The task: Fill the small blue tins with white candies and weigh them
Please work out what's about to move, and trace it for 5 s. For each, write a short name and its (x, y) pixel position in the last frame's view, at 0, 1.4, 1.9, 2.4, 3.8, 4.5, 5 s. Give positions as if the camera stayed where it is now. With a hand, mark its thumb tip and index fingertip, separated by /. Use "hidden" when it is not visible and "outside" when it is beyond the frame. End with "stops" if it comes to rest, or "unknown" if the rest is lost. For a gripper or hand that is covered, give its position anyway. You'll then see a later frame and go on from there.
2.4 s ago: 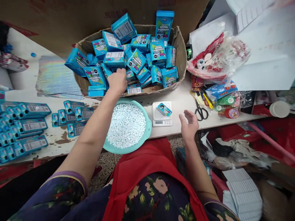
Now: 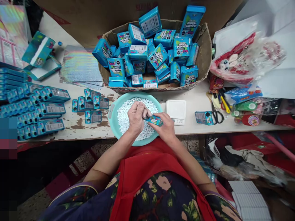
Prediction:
small blue candy tin: (154, 120) (181, 109) (181, 109) (183, 110) (105, 111) (98, 116) (98, 116)
small blue candy tin: (204, 118) (204, 118) (204, 118) (204, 118) (204, 118) (203, 116) (165, 120)
left hand: (142, 101)/(143, 110) (149, 114)/(149, 112) (145, 118)/(145, 115) (144, 120)/(145, 121) (109, 116)/(99, 108) (131, 110)/(128, 104) (147, 109)/(145, 111)
right hand: (149, 123)/(153, 115) (202, 121)/(218, 120) (199, 120)/(215, 118) (182, 113)/(187, 110) (190, 118)/(212, 113) (203, 116)/(211, 116) (163, 124)/(168, 117)

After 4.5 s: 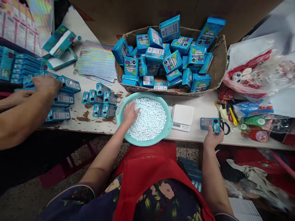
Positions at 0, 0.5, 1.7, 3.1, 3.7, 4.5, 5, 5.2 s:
small blue candy tin: (210, 125) (174, 123) (156, 126) (155, 126) (164, 123) (155, 126) (157, 124) (157, 124)
left hand: (139, 109)/(137, 103) (155, 110)/(153, 112) (146, 105)/(146, 109) (139, 103)/(143, 103) (153, 118)/(152, 118) (144, 104)/(143, 110) (147, 106)/(146, 110) (148, 106)/(148, 111)
right hand: (211, 125)/(218, 126) (172, 127)/(177, 120) (152, 129)/(156, 121) (154, 129)/(157, 120) (163, 128)/(168, 120) (151, 126)/(154, 120) (153, 127)/(155, 121) (154, 126)/(157, 120)

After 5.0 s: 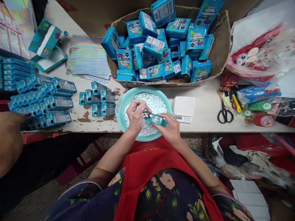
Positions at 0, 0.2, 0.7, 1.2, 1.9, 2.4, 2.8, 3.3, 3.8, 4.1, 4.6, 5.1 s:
small blue candy tin: (158, 120) (157, 119) (157, 119) (157, 118) (175, 113) (162, 112) (192, 108) (189, 104) stops
small blue candy tin: (155, 72) (155, 72) (155, 72) (155, 72) (155, 72) (155, 72) (155, 72) (162, 61) (167, 126) (205, 130) (214, 123) (211, 118)
left hand: (145, 102)/(144, 107) (146, 102)/(147, 107) (149, 101)/(149, 107) (139, 99)/(140, 104) (155, 99)/(155, 103) (148, 99)/(150, 101) (157, 76)/(157, 70) (156, 73)/(155, 59) (156, 118)/(156, 116) (151, 113)/(151, 112) (152, 110)/(152, 108) (155, 108)/(155, 106)
right hand: (153, 123)/(156, 116) (155, 122)/(157, 116) (156, 123)/(158, 115) (158, 124)/(162, 115) (175, 118)/(179, 111) (160, 115)/(163, 108) (191, 112)/(198, 108) (204, 117)/(213, 112) (169, 132)/(170, 127) (207, 134)/(209, 133) (210, 123)/(217, 124) (189, 110)/(201, 104)

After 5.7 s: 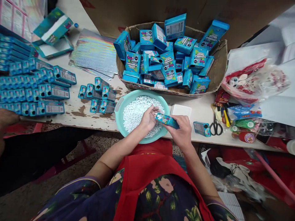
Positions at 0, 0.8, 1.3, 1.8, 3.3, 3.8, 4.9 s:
small blue candy tin: (166, 120) (189, 115) (95, 116) stops
small blue candy tin: (202, 129) (202, 129) (202, 129) (202, 129) (209, 130) (184, 129) (155, 124)
left hand: (153, 105)/(157, 108) (154, 113)/(153, 108) (157, 111)/(157, 109) (181, 112)/(182, 110) (116, 116)/(106, 111) (153, 113)/(154, 110) (148, 103)/(147, 111)
right hand: (163, 122)/(168, 116) (187, 118)/(194, 116) (205, 128)/(212, 126) (211, 136)/(215, 136) (209, 130)/(216, 131) (184, 130)/(189, 126) (150, 128)/(154, 122)

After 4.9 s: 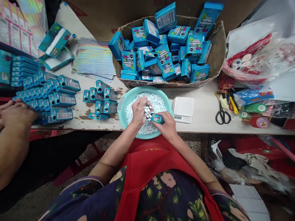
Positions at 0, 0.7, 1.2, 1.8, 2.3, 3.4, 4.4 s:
small blue candy tin: (157, 118) (158, 122) (158, 118) (167, 120) (155, 119) stops
left hand: (146, 97)/(146, 106) (149, 101)/(152, 109) (143, 99)/(148, 104) (152, 110)/(151, 110) (143, 101)/(142, 101) (154, 100)/(152, 106) (151, 101)/(150, 107)
right hand: (152, 122)/(155, 116) (154, 122)/(157, 117) (156, 121)/(160, 115) (164, 122)/(169, 115) (152, 121)/(154, 115) stops

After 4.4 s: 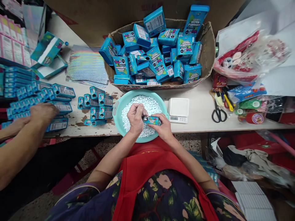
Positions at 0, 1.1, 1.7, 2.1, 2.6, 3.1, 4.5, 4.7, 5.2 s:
small blue candy tin: (152, 120) (183, 108) (183, 108) (182, 106) (166, 118) (185, 107) (182, 105) (181, 105) (167, 112)
left hand: (143, 104)/(142, 110) (151, 109)/(150, 107) (150, 110)/(150, 109) (154, 101)/(156, 103) (156, 103)/(159, 106) (153, 108)/(151, 102) (158, 109)/(159, 107) (152, 113)/(155, 113) (146, 111)/(147, 111)
right hand: (148, 123)/(151, 116) (203, 117)/(206, 115) (194, 118)/(197, 116) (180, 109)/(186, 105) (162, 120)/(166, 113) (184, 111)/(190, 107) (181, 107)/(185, 104) (179, 109)/(184, 103) (166, 116)/(168, 108)

